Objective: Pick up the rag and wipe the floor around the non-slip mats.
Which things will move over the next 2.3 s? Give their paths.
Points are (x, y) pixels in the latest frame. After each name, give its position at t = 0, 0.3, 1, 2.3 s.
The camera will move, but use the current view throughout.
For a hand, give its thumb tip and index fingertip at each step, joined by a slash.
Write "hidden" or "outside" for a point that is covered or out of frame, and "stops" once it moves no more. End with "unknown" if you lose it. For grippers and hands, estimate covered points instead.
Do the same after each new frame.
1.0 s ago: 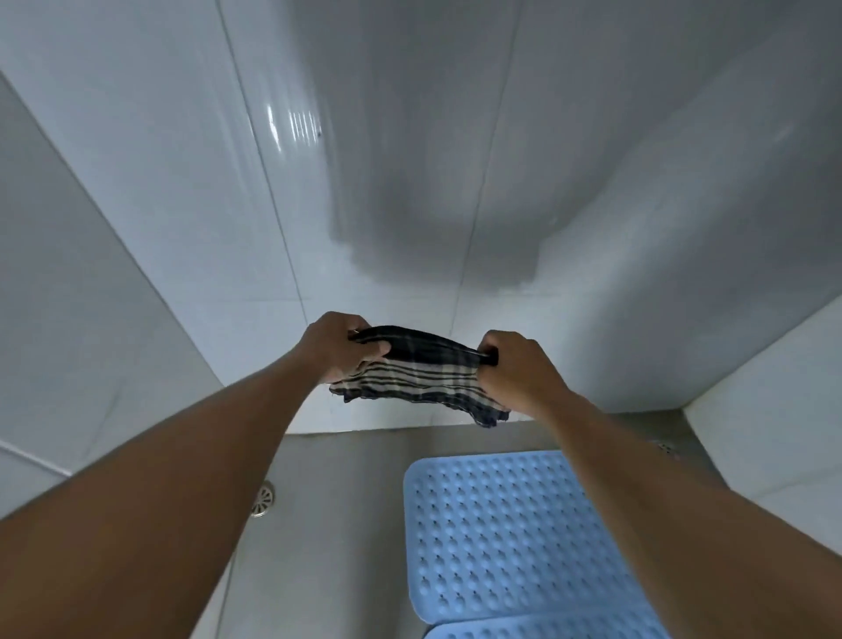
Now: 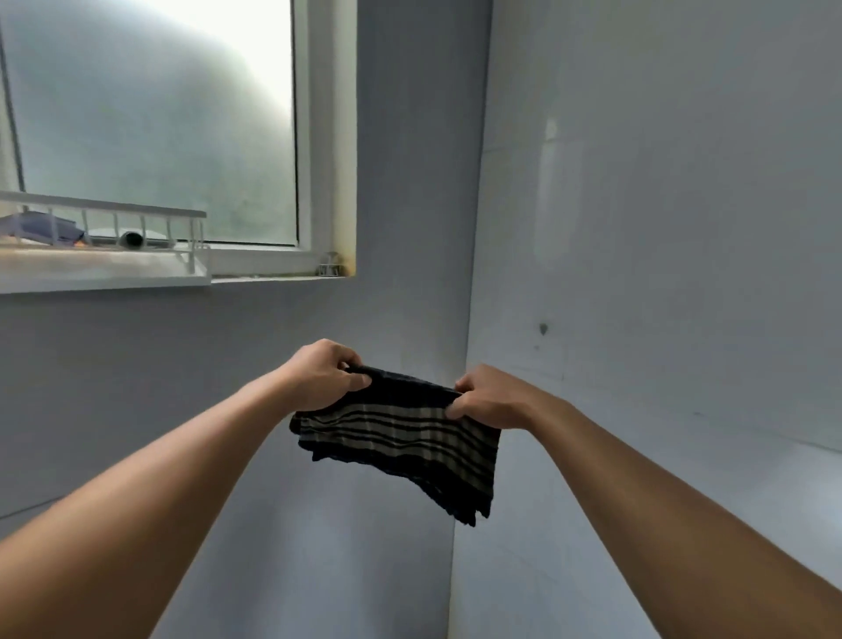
black and white plaid rag: (408, 430) (497, 382) (550, 366) (538, 357)
left hand: (370, 377)/(364, 379) (467, 343)/(465, 346) (524, 338)/(529, 333) (506, 348)/(524, 347)
right hand: (452, 413)/(469, 416) (543, 367)/(529, 364) (580, 350)/(573, 348) (558, 351)/(553, 350)

